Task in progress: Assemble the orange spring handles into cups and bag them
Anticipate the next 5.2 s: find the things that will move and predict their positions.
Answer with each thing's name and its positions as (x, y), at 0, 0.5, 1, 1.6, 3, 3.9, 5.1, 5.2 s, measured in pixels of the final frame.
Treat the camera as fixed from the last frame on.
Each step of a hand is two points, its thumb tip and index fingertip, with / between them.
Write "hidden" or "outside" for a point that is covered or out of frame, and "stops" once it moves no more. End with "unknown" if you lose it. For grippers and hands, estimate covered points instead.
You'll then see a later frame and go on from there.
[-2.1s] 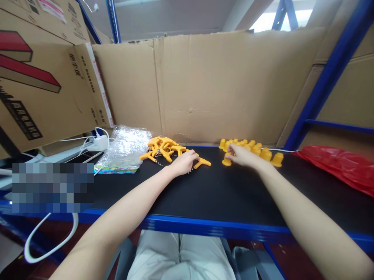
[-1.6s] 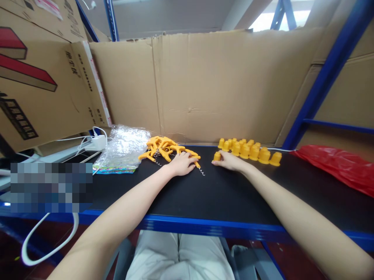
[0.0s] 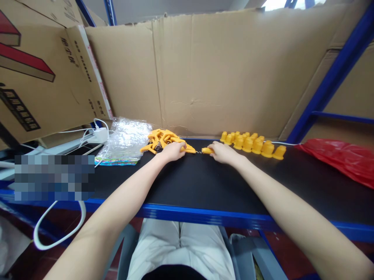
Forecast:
right hand: (211, 155)/(208, 150) (207, 155)/(203, 150) (206, 156)/(200, 150) (205, 155)/(206, 151) (205, 151)/(206, 156) (205, 158)/(205, 151) (204, 148)/(207, 156) (205, 147)/(207, 156)

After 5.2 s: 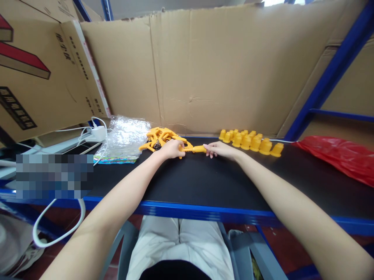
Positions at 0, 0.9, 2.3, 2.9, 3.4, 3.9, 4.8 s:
orange T-handle corkscrew: (186, 149) (186, 150) (186, 149) (187, 147) (187, 147) (187, 148) (201, 141)
orange plastic cup sleeve: (200, 149) (199, 149) (199, 150) (201, 151) (201, 150) (200, 149) (212, 145)
left hand: (183, 154)/(184, 150) (183, 154)/(184, 149) (184, 153)/(185, 149) (186, 150)/(187, 145) (186, 150)/(186, 146) (186, 151)/(186, 145) (187, 149)/(190, 139)
right hand: (203, 145)/(205, 154) (204, 155)/(201, 146) (203, 154)/(201, 151) (204, 156)/(201, 152) (203, 153)/(201, 150) (203, 151)/(201, 147) (212, 147)/(215, 148)

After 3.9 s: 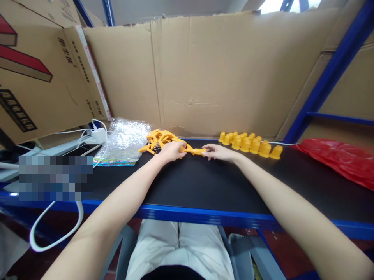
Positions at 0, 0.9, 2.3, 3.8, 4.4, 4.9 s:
orange T-handle corkscrew: (186, 150) (201, 144) (212, 139) stops
orange plastic cup sleeve: (199, 152) (212, 147) (219, 143) stops
orange T-handle corkscrew: hidden hidden hidden (175, 137) (186, 147) (191, 154)
left hand: (186, 153)/(185, 148) (187, 152)/(189, 141) (187, 154)/(188, 150) (180, 137)/(174, 129) (187, 146)/(185, 142) (191, 158)/(187, 153)
right hand: (202, 154)/(201, 150) (212, 149)/(215, 150) (210, 150)/(212, 149) (231, 143)/(229, 138) (227, 147)/(226, 142) (230, 150)/(224, 144)

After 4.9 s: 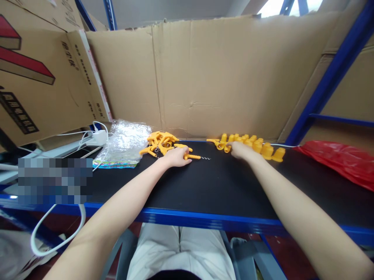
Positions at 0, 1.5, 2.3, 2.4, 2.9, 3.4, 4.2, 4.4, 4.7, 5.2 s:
orange plastic cup sleeve: (228, 149) (216, 156) (204, 156) (204, 155) (202, 152) stops
left hand: (192, 161)/(188, 155) (189, 160)/(185, 158) (189, 159)/(187, 155) (188, 159)/(187, 153) (185, 156)/(185, 151) stops
right hand: (231, 152)/(226, 146) (221, 160)/(216, 155) (209, 161)/(208, 155) (208, 159)/(208, 156) (205, 147)/(207, 159) (204, 156)/(204, 153) (204, 157)/(204, 151) (205, 156)/(205, 153) (204, 151)/(206, 157) (204, 157)/(203, 151)

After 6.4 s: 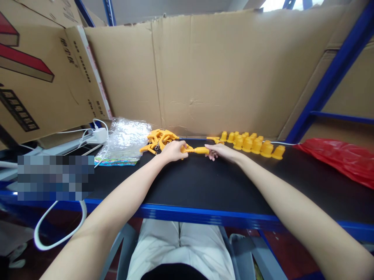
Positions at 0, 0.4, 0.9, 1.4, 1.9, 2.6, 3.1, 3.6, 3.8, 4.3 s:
orange T-handle corkscrew: (187, 150) (186, 150) (186, 149) (186, 150) (194, 136) (207, 133) (208, 138) stops
orange plastic cup sleeve: (202, 150) (201, 150) (200, 149) (200, 151) (208, 138) (215, 138) (216, 142) stops
orange plastic cup sleeve: hidden hidden hidden hidden hidden hidden hidden (238, 144) (238, 144) (225, 151)
left hand: (186, 154)/(186, 149) (185, 153)/(185, 149) (185, 153)/(184, 149) (184, 153)/(184, 149) (186, 147)/(184, 139) (185, 153)/(187, 146) (182, 151)/(185, 148) (180, 148)/(184, 146) (180, 146)/(184, 145) (185, 150)/(191, 152)
right hand: (205, 145)/(207, 157) (204, 144)/(205, 157) (204, 154)/(202, 152) (205, 156)/(200, 148) (211, 142)/(211, 137) (212, 141)/(216, 138) (214, 145)/(218, 143) (235, 134)/(233, 129) (239, 139)/(238, 138) (222, 144)/(225, 145)

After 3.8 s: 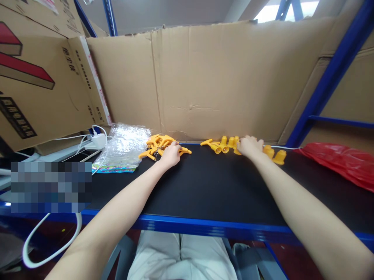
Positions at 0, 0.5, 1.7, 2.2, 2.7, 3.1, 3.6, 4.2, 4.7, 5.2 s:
orange T-handle corkscrew: (183, 151) (188, 154) (192, 160) (191, 160) (190, 158) (190, 159) (189, 157) stops
orange plastic cup sleeve: (238, 149) (226, 156) (214, 155) (215, 161) (208, 158) (207, 159) (206, 157) (203, 157) stops
left hand: (179, 152)/(183, 150) (185, 156)/(191, 157) (189, 161)/(191, 157) (188, 161)/(189, 157) (186, 161)/(188, 158) (187, 162)/(189, 159) (187, 160)/(188, 156) stops
right hand: (239, 144)/(238, 143) (222, 149)/(225, 150) (211, 161)/(215, 158) (220, 163)/(213, 161) (209, 163)/(206, 158) (207, 163)/(205, 159) (205, 161)/(201, 156) (208, 160)/(206, 156) (206, 158)/(204, 156) (206, 157)/(206, 156)

